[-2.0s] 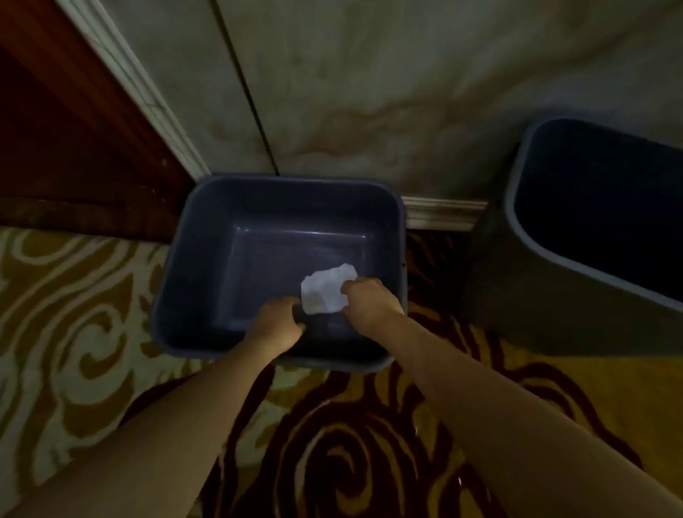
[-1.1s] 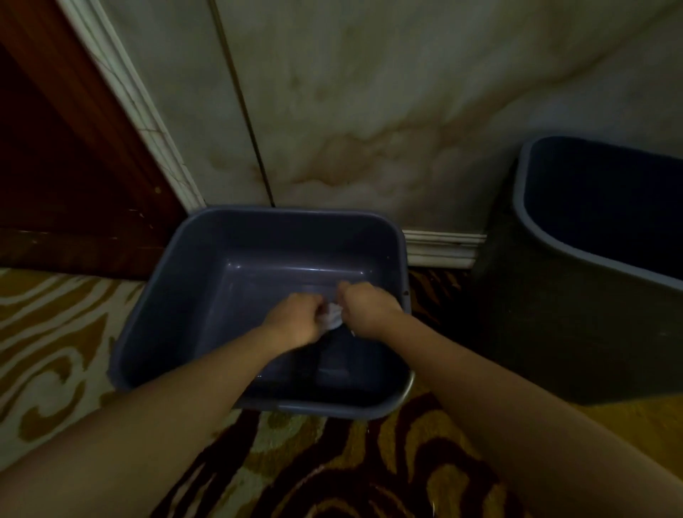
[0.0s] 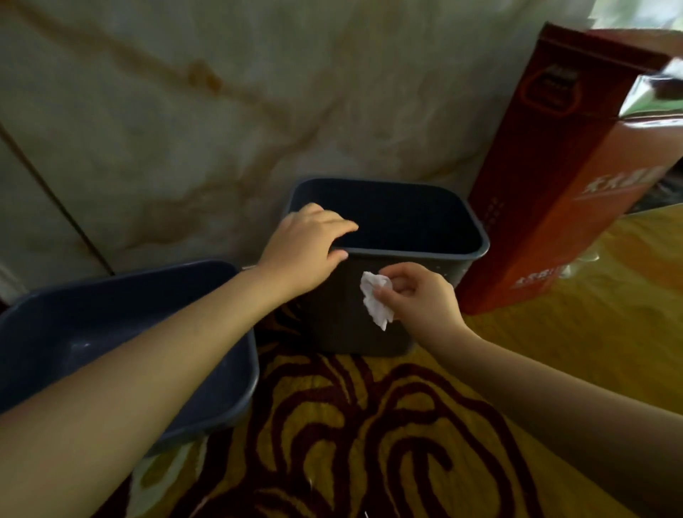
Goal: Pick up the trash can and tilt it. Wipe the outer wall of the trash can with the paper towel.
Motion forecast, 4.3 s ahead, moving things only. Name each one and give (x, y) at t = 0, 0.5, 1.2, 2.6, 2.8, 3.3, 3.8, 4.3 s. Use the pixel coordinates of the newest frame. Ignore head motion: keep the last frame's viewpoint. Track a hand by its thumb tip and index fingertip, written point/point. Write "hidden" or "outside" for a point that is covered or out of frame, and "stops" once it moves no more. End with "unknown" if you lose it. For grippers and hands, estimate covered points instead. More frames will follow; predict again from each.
white paper towel: (377, 298) (453, 263) (356, 284) (349, 244) (326, 264) (279, 326) (358, 248) (337, 388)
gray plastic trash can: (376, 267) (374, 295) (392, 345) (379, 359) (377, 355) (384, 348) (377, 355) (382, 343)
left hand: (346, 247)/(356, 221) (368, 225)/(362, 232) (332, 265)/(336, 276) (308, 274)/(319, 281) (304, 277)/(316, 285) (302, 270)/(317, 280) (301, 258)/(319, 287) (303, 260)/(316, 289)
right hand: (376, 281)/(377, 272) (452, 249)/(454, 241) (370, 301)/(354, 269) (357, 238)/(352, 242) (330, 259)/(330, 261) (289, 332)/(286, 334) (364, 244)/(361, 243) (349, 395)/(340, 398)

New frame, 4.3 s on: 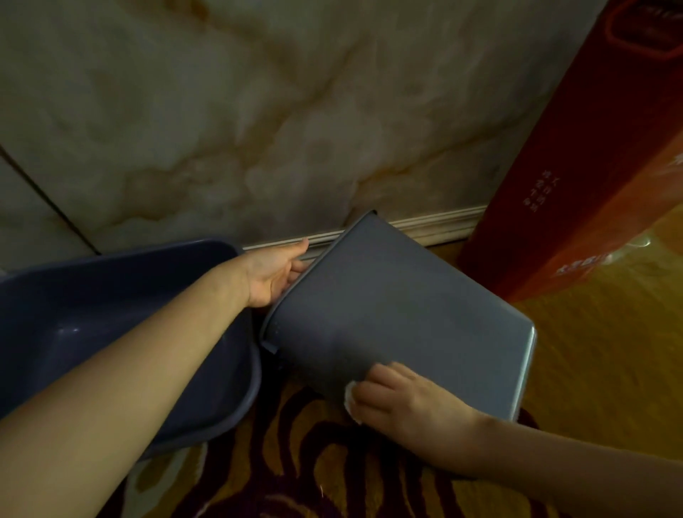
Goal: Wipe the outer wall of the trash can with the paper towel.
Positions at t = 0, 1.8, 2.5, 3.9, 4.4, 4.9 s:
white paper towel: (351, 398) (497, 446) (513, 326) (488, 269) (464, 258) (348, 285)
gray plastic trash can: (397, 333) (378, 325) (413, 297) (410, 327) (415, 334) (423, 332)
left hand: (311, 243)/(326, 277) (352, 226)/(338, 234) (320, 232)/(330, 260) (338, 203)/(357, 243) (328, 214)/(347, 218) (326, 218)/(337, 221)
right hand: (366, 409)/(355, 410) (513, 517)/(487, 454) (511, 338)/(515, 325) (499, 256)/(496, 246) (471, 260)/(469, 251) (345, 300)/(343, 286)

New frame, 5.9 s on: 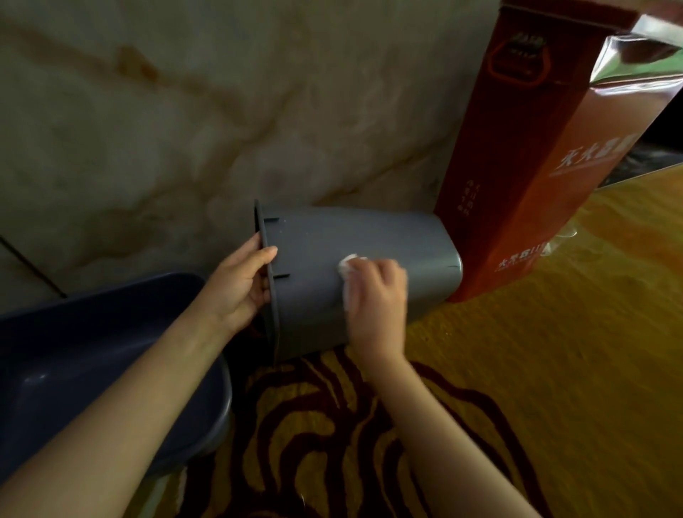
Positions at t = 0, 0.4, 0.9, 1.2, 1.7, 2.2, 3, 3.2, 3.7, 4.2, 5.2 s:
white paper towel: (347, 268) (447, 255) (347, 254) (450, 245) (290, 243) (441, 224) (370, 271) (300, 269) (448, 311) (295, 325) (284, 341)
gray plastic trash can: (352, 276) (352, 277) (355, 279) (355, 279) (363, 280) (356, 283) (374, 320) (379, 315) (344, 301) (340, 307) (335, 313)
left hand: (274, 248)/(282, 223) (274, 250)/(281, 226) (275, 253)/(283, 232) (277, 259)/(285, 234) (276, 266)/(288, 243) (278, 269)/(287, 243) (285, 261)/(290, 260) (288, 251)/(306, 254) (293, 256)/(305, 257) (268, 265)/(291, 265) (249, 280)/(270, 274)
right hand: (349, 276)/(347, 264) (453, 251)/(451, 245) (352, 251)/(347, 245) (458, 237)/(455, 234) (297, 243)/(294, 234) (449, 218)/(446, 216) (370, 265)/(366, 257) (307, 272)/(302, 263) (453, 304)/(452, 301) (292, 338)/(291, 324) (295, 351)/(284, 341)

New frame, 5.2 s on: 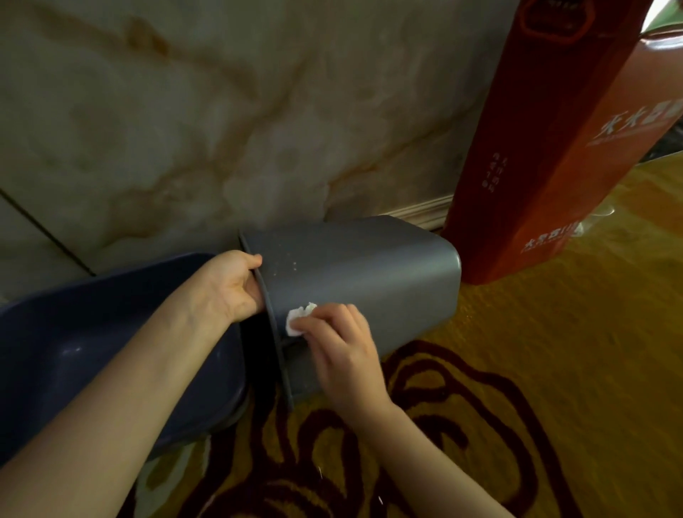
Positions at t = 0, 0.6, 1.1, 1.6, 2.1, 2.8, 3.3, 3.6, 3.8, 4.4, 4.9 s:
white paper towel: (298, 320) (346, 336) (331, 368) (297, 322) (364, 293) (434, 279) (318, 273) (336, 224) (295, 267) (458, 258) (425, 282)
gray plastic trash can: (350, 294) (351, 298) (350, 297) (352, 310) (348, 316) (352, 312) (376, 302) stops
left hand: (263, 260)/(284, 254) (267, 257)/(288, 254) (269, 261)/(291, 256) (284, 309)/(308, 309) (245, 259)/(259, 265) (261, 259)/(264, 254) (287, 235)/(291, 230) (294, 230)/(299, 226) (289, 227)/(292, 224) (282, 232)/(289, 231) (286, 235)/(294, 233)
right hand: (309, 331)/(298, 321) (349, 345)/(348, 332) (341, 382)/(330, 371) (305, 318)/(295, 311) (367, 292)/(364, 285) (441, 270)/(441, 268) (324, 281)/(322, 270) (343, 232)/(334, 224) (304, 277)/(295, 268) (461, 265)/(459, 255) (425, 291)/(423, 280)

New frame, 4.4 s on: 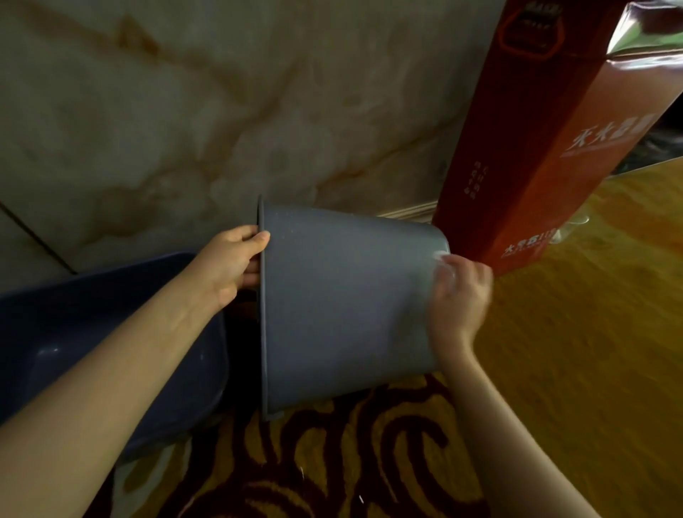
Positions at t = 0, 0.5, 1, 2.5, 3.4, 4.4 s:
white paper towel: (442, 261) (410, 283) (303, 258) (357, 247) (444, 249) (407, 191)
gray plastic trash can: (354, 302) (358, 303) (355, 307) (344, 288) (343, 293) (347, 287)
right hand: (444, 268)/(443, 258) (410, 292)/(408, 281) (309, 261)/(308, 258) (357, 242)/(356, 232) (448, 239)/(450, 233) (411, 180)/(409, 173)

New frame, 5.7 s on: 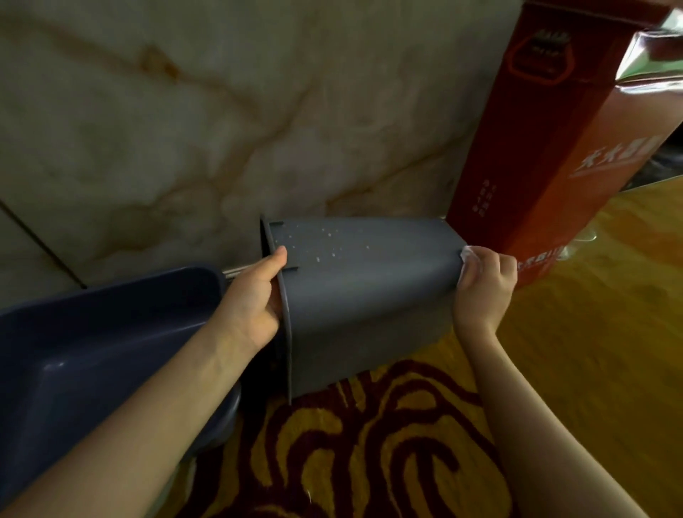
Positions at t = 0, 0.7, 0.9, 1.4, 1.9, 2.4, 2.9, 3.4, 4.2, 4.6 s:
white paper towel: (467, 258) (454, 261) (441, 253) (310, 271) (457, 235) (300, 256) (444, 225) (297, 260) (402, 241) (418, 256)
gray plastic trash can: (365, 294) (368, 294) (364, 292) (369, 294) (373, 296) (374, 296) (373, 297) (374, 297) (374, 303) (380, 306)
left hand: (289, 246)/(305, 247) (294, 244)/(310, 244) (290, 243)/(311, 242) (279, 235)/(303, 241) (287, 243)/(304, 248) (280, 245)/(305, 250) (282, 238)/(306, 245) (277, 238)/(304, 251) (276, 221)/(302, 231) (295, 229)/(318, 237)
right hand: (468, 254)/(467, 250) (459, 257)/(458, 253) (445, 247)/(444, 240) (303, 256)/(303, 254) (463, 227)/(462, 225) (301, 241)/(302, 239) (454, 217)/(451, 219) (295, 245)/(293, 242) (404, 228)/(398, 229) (419, 241)/(416, 239)

